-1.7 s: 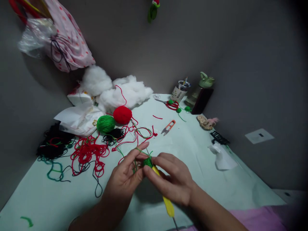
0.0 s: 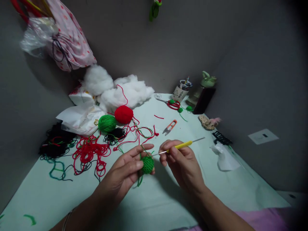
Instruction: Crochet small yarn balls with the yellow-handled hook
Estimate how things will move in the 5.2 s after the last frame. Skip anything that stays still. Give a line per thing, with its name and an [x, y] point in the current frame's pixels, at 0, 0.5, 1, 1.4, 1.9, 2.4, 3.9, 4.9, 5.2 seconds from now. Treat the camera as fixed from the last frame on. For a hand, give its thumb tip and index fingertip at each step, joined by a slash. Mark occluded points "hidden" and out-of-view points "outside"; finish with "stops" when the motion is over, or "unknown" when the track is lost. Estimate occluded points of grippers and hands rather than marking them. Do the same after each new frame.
yellow-handled crochet hook: [182, 146] [179, 144] [180, 146] [181, 154] [167, 195] [184, 154] [189, 150] [182, 155] [182, 156]
left hand: [146, 161]/[153, 146] [148, 162]/[152, 147] [152, 169]/[151, 156] [151, 169]/[151, 153] [150, 165]/[150, 145] [149, 171]/[148, 142] [149, 170]/[156, 149] [155, 169]/[156, 147] [156, 174]/[151, 146]
right hand: [171, 147]/[165, 148] [170, 147]/[163, 151] [167, 152]/[160, 155] [166, 157]/[158, 163] [156, 172]/[146, 174] [169, 156]/[160, 156] [175, 153]/[168, 154] [166, 157]/[160, 157] [166, 158]/[158, 159]

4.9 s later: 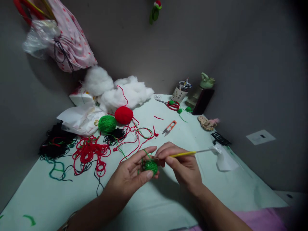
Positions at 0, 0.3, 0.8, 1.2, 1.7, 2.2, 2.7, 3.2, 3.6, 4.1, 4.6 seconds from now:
yellow-handled crochet hook: [181, 155] [182, 156] [183, 147] [184, 159] [170, 197] [182, 146] [190, 161] [181, 155] [182, 149] [180, 160] [170, 202]
small green crocheted piece: [151, 167] [149, 166] [150, 167] [148, 166] [151, 168] [146, 168] [147, 162] [149, 166] [148, 167] [146, 167] [153, 171]
left hand: [155, 168]/[155, 147] [156, 174]/[151, 146] [155, 173]/[150, 146] [150, 171]/[153, 149] [151, 164]/[153, 144] [148, 164]/[148, 140] [145, 156]/[151, 144] [155, 173]/[151, 145] [156, 172]/[152, 150] [150, 170]/[152, 151] [154, 169]/[155, 147]
right hand: [166, 157]/[160, 157] [165, 158]/[157, 159] [171, 151]/[165, 155] [167, 164]/[158, 168] [157, 175]/[146, 176] [171, 147]/[165, 154] [171, 158]/[162, 154] [165, 159]/[157, 159] [170, 157]/[161, 160] [165, 164]/[156, 168] [154, 175]/[146, 179]

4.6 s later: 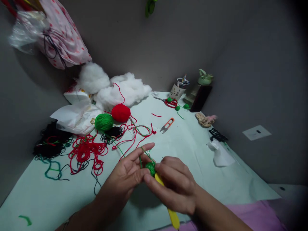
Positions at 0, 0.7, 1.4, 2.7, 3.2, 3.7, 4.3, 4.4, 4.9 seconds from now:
yellow-handled crochet hook: [167, 199] [177, 146] [186, 148] [178, 165] [162, 198] [184, 159] [172, 182] [179, 171] [181, 142]
small green crocheted piece: [150, 169] [143, 159] [142, 161] [141, 165] [149, 167] [144, 162] [149, 169] [148, 167] [144, 164]
left hand: [151, 167]/[152, 145] [148, 163]/[141, 134] [141, 156]/[150, 144] [149, 167]/[151, 152] [149, 163]/[150, 143] [147, 164]/[148, 142] [151, 161]/[152, 142] [150, 162]/[154, 144] [144, 157]/[152, 148]
right hand: [152, 172]/[143, 177] [163, 150]/[155, 152] [174, 148]/[166, 150] [158, 167]/[148, 168] [150, 180]/[138, 190] [166, 160]/[156, 158] [155, 166]/[145, 161] [159, 164]/[147, 157] [171, 144]/[165, 148]

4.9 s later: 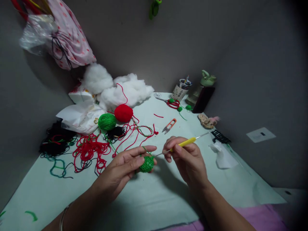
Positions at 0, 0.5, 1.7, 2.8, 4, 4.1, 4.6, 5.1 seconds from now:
yellow-handled crochet hook: [184, 143] [187, 144] [181, 151] [182, 151] [173, 193] [188, 190] [178, 150] [189, 161]
small green crocheted piece: [147, 164] [147, 164] [152, 165] [150, 163] [151, 165] [151, 168] [147, 158] [146, 158]
left hand: [147, 157]/[155, 149] [148, 162]/[152, 150] [156, 166]/[157, 150] [156, 169]/[148, 142] [150, 162]/[152, 144] [151, 164]/[154, 145] [150, 161]/[146, 137] [147, 156]/[151, 142]
right hand: [174, 145]/[168, 149] [177, 147]/[172, 150] [163, 152]/[158, 152] [166, 155]/[162, 153] [158, 173]/[147, 173] [164, 174]/[154, 169] [163, 154]/[156, 155] [166, 156]/[160, 153]

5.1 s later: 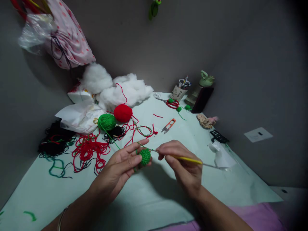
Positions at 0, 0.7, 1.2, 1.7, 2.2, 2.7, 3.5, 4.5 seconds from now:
yellow-handled crochet hook: [188, 160] [180, 160] [179, 152] [164, 194] [191, 190] [186, 158] [183, 155] [163, 193]
small green crocheted piece: [145, 157] [147, 164] [145, 164] [148, 159] [147, 161] [147, 161] [140, 168] [136, 160]
left hand: [146, 155]/[150, 141] [155, 170]/[151, 144] [154, 169]/[151, 146] [147, 155]/[147, 140] [151, 164]/[143, 140] [151, 162]/[144, 143] [144, 155]/[152, 148] [141, 151]/[142, 148]
right hand: [165, 156]/[159, 152] [160, 162]/[152, 160] [164, 158]/[156, 161] [154, 171]/[144, 171] [166, 176]/[154, 169] [169, 160]/[161, 158] [168, 159]/[161, 158] [147, 178]/[138, 174]

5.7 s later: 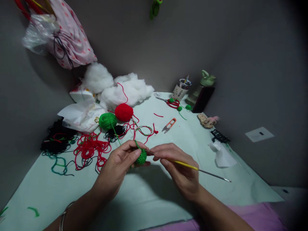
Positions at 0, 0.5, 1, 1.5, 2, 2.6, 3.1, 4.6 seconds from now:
yellow-handled crochet hook: [185, 165] [183, 167] [187, 181] [186, 157] [167, 201] [175, 201] [173, 196] [178, 191]
small green crocheted piece: [141, 157] [146, 159] [146, 160] [145, 162] [146, 158] [145, 159] [147, 161] [138, 159]
left hand: [145, 149]/[146, 149] [153, 162]/[151, 137] [153, 162]/[148, 136] [156, 167]/[147, 142] [148, 157]/[143, 140] [150, 161]/[143, 140] [151, 162]/[143, 141] [145, 159]/[140, 135]
right hand: [161, 159]/[153, 157] [159, 164]/[151, 158] [165, 169]/[154, 164] [168, 162]/[158, 163] [154, 170]/[145, 170] [156, 172]/[149, 172] [153, 170]/[145, 170] [160, 174]/[148, 168]

